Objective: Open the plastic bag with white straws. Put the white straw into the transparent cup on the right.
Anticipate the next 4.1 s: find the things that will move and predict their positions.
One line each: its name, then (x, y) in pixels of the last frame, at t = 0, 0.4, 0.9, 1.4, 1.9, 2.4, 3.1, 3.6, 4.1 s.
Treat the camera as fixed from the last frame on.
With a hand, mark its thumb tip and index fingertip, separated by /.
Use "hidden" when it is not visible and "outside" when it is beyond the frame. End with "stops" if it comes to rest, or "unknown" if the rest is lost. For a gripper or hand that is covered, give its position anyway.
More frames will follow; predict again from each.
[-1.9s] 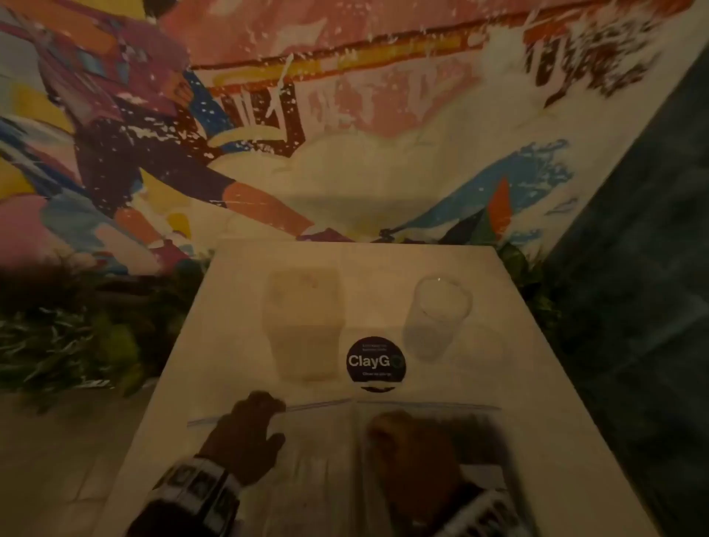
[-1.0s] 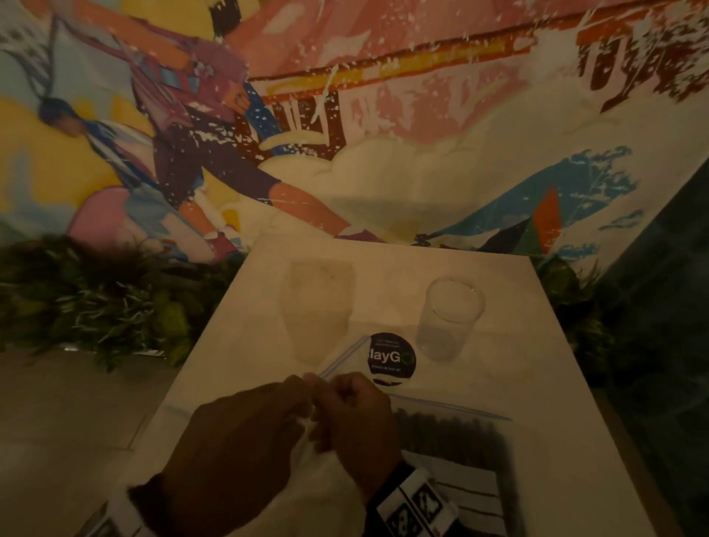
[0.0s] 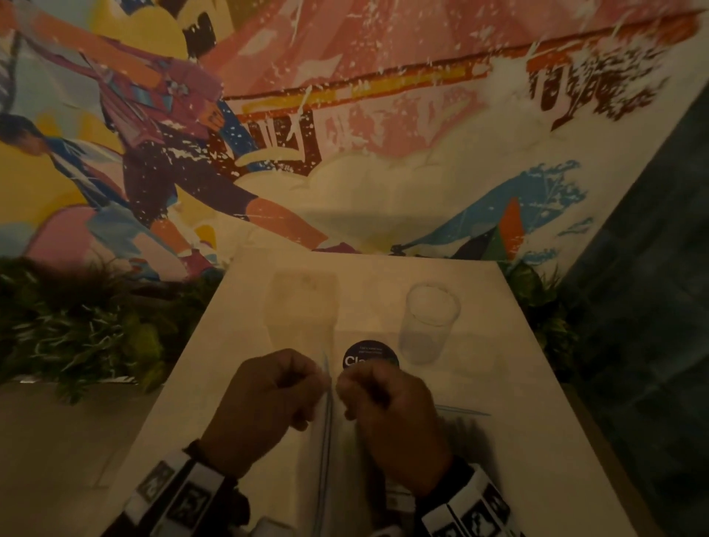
clear zip bag of white straws: (327, 454) (325, 455) (329, 441) (330, 449) (341, 472) (334, 463) (344, 442) (337, 428) (342, 430)
left hand: (319, 374)/(320, 385) (322, 379)/(329, 390) (325, 355)/(330, 378) (320, 349)/(326, 367) (342, 370)/(343, 393) (345, 377)/(329, 394) (326, 384)/(323, 411) (278, 471)/(277, 402) (322, 438)/(311, 402)
right hand: (338, 383)/(336, 386) (333, 365)/(327, 372) (340, 356)/(334, 370) (342, 353)/(341, 376) (351, 375)/(344, 389) (334, 396)/(333, 413) (359, 409)/(362, 422) (413, 388)/(387, 399) (420, 390)/(401, 404)

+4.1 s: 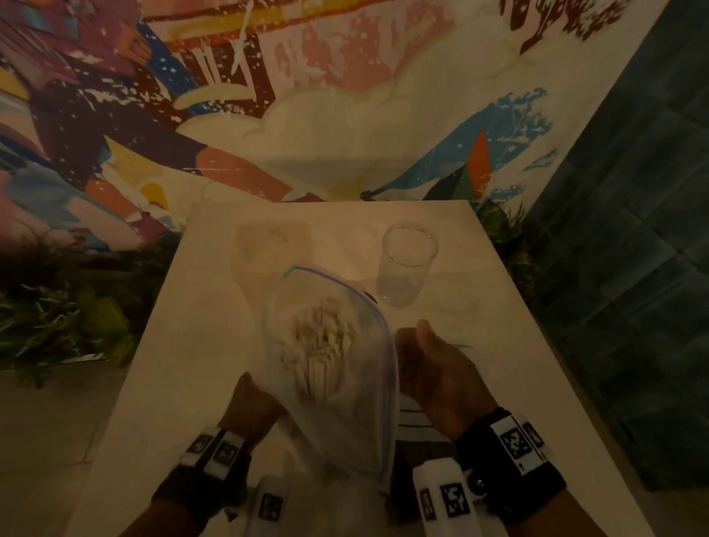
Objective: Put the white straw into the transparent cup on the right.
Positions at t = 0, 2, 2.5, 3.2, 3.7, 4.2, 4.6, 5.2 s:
clear zip bag of white straws: (330, 376) (306, 385) (305, 395) (321, 414) (310, 411) (305, 388) (295, 388) (294, 391)
left hand: (311, 387)/(296, 354) (315, 429)/(305, 411) (299, 423)/(291, 361) (331, 454)/(323, 389) (296, 487)/(310, 394) (323, 403)/(313, 350) (318, 393)/(304, 354) (312, 398)/(291, 363)
right hand: (407, 329)/(389, 345) (304, 402)/(301, 401) (336, 404)/(336, 385) (330, 423)/(326, 356) (316, 433)/(321, 360) (317, 375)/(319, 361) (319, 369)/(326, 339) (322, 368)/(340, 371)

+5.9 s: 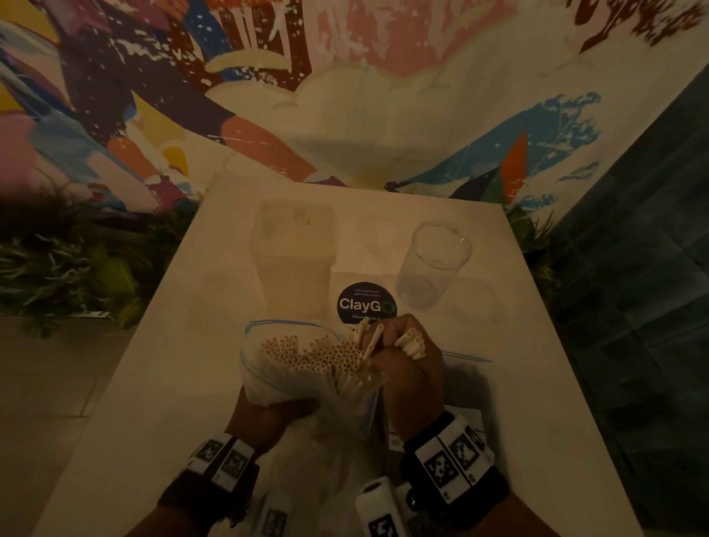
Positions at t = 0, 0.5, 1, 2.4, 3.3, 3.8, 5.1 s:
clear zip bag of white straws: (312, 393) (311, 392) (308, 392) (312, 384) (307, 385) stops
bunch of white straws: (401, 348) (395, 338) (392, 323) (451, 251) (444, 259) stops
left hand: (322, 412)/(304, 367) (319, 408)/(301, 365) (316, 409)/(299, 368) (318, 392)/(296, 357) (318, 394)/(295, 356) (326, 398)/(295, 356) (314, 395)/(296, 356)
right hand: (379, 328)/(376, 345) (371, 343)/(383, 334) (377, 305)/(365, 304) (459, 204)/(457, 215) (419, 302)/(408, 281) (321, 370)/(328, 330) (314, 385)/(342, 367)

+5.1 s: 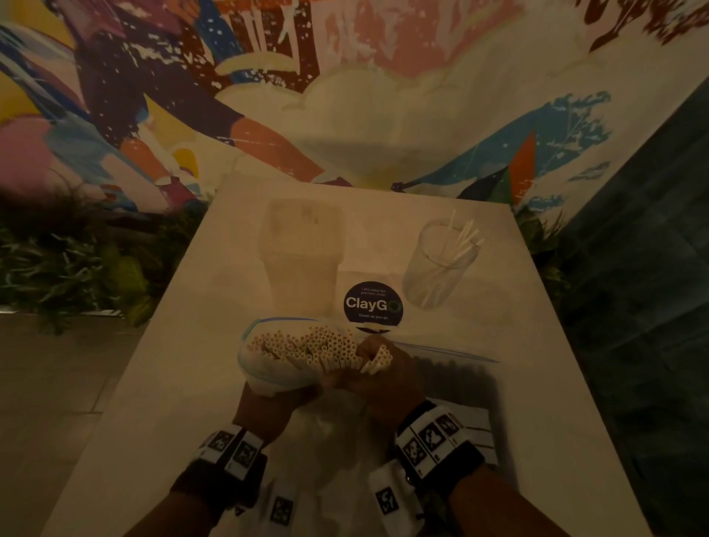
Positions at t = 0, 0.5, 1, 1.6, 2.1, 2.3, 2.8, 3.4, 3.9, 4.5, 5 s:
clear zip bag of white straws: (310, 382) (311, 384) (312, 385) (311, 384) (309, 382) (310, 383) (309, 385) (310, 383) (310, 387) (311, 405) (313, 399)
transparent plastic cup: (440, 264) (440, 264) (440, 264) (440, 264) (440, 264) (447, 263) (450, 269) (451, 281) (462, 271) stops
bunch of white straws: (377, 360) (396, 349) (393, 338) (510, 242) (503, 201) (476, 224) (472, 251) (469, 259) (465, 266) hidden hidden
left hand: (321, 390)/(304, 352) (321, 387)/(304, 348) (319, 393)/(305, 348) (316, 394)/(306, 358) (317, 398)/(306, 361) (317, 393)/(303, 360) (315, 395)/(300, 359) (317, 391)/(299, 357) (314, 393)/(305, 358) (305, 449)/(275, 322) (320, 407)/(298, 338)
right hand: (321, 379)/(349, 363) (360, 336)/(375, 353) (374, 319)/(364, 329) (510, 197)/(508, 190) (525, 162)/(528, 154) (463, 199)/(464, 197) (484, 206)/(488, 218) (446, 234)/(456, 223) (367, 375)/(380, 282) (327, 372)/(323, 348) (329, 376)/(347, 368)

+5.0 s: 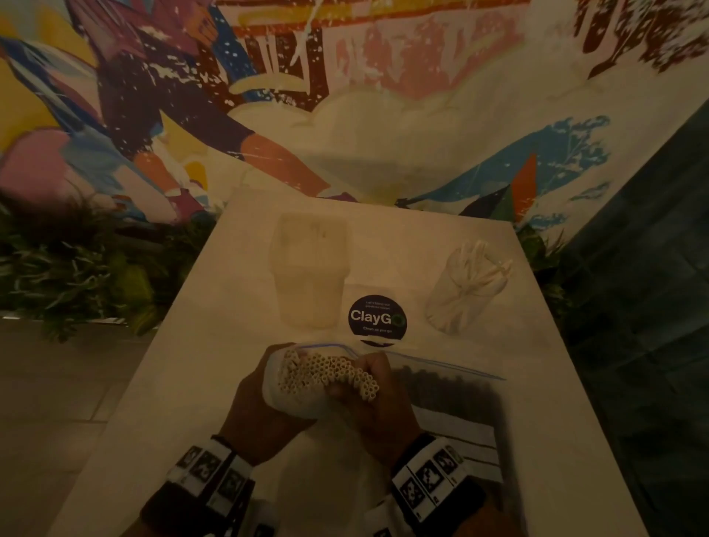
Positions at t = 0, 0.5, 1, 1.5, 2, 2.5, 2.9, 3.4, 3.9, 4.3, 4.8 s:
bunch of white straws: hidden (380, 389) (377, 380) (395, 373) (406, 357) (432, 341) (553, 217) (506, 247) (496, 258) hidden hidden
left hand: (327, 417)/(306, 348) (327, 407)/(317, 361) (319, 399)/(312, 358) (318, 399)/(315, 363) (318, 400)/(314, 360) (322, 410)/(313, 362) (320, 399)/(313, 361) (323, 403)/(314, 363) (326, 406)/(315, 360) (322, 400)/(314, 360) (327, 406)/(316, 360)
right hand: (335, 387)/(353, 380) (339, 374)/(348, 378) (333, 371)/(339, 372) (360, 382)/(380, 382) (378, 353)/(391, 363) (416, 328)/(444, 319) (540, 189)/(572, 187) (500, 219)/(499, 215) (510, 211)/(550, 193) (475, 233)/(497, 202) (474, 229)/(497, 197)

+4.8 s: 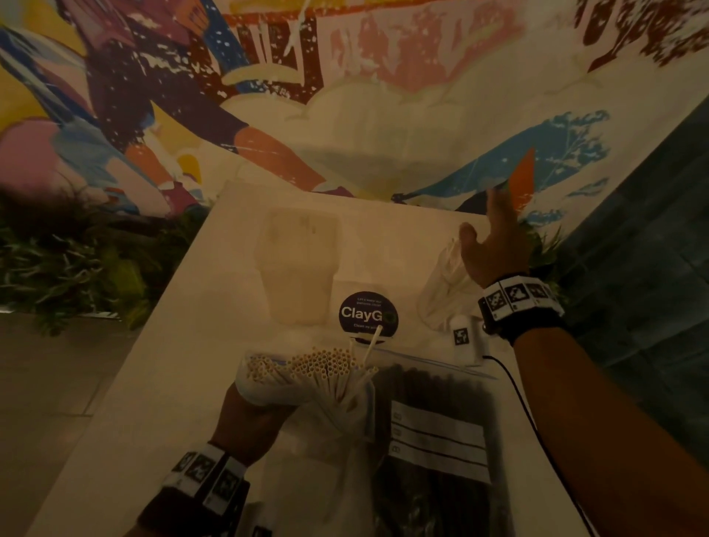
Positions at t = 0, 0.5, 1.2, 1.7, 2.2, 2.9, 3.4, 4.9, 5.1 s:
clear zip bag of white straws: (312, 406) (309, 405) (301, 410) (294, 410) (294, 408) (300, 411) stops
bunch of white straws: hidden hidden (359, 367) (356, 376) (357, 375) (395, 368) (489, 315) (468, 274) hidden
left hand: (309, 407)/(299, 360) (299, 402)/(295, 363) (297, 406)/(291, 362) (298, 408)/(290, 366) (296, 405)/(287, 364) (293, 404)/(288, 362) (300, 406)/(292, 367) stops
right hand: (466, 226)/(490, 193) (389, 352)/(387, 291) (333, 370)/(340, 376) (322, 369)/(340, 388) (334, 370)/(341, 385) (357, 374)/(366, 371) (453, 298)/(477, 301) (486, 224)/(485, 223) (461, 240)/(472, 234)

